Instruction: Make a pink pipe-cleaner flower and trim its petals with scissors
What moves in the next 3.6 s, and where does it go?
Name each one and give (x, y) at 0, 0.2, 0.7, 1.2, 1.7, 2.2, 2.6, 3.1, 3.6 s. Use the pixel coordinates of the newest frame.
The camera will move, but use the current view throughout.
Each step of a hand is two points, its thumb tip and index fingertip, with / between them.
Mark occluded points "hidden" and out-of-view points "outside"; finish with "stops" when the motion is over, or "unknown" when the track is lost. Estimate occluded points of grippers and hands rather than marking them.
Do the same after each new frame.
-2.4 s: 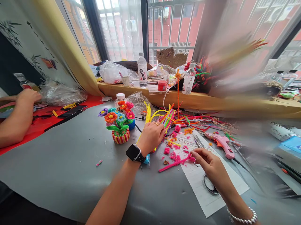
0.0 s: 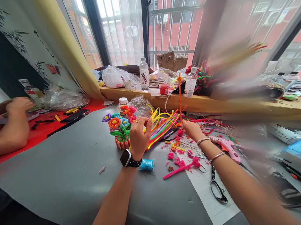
red lighter: hidden (190, 124) (181, 138) (178, 136) (171, 141) stops
left hand: (150, 121)/(150, 126) (151, 121)/(151, 125) (154, 122)/(154, 126) (160, 126)/(159, 128) (162, 128)/(160, 128) (164, 129)/(162, 129) stops
right hand: (181, 128)/(182, 124) (188, 124)/(189, 123) (183, 139)/(179, 142) (175, 141)/(174, 137) (176, 128)/(168, 143) (175, 131)/(172, 146) (175, 131)/(174, 145) stops

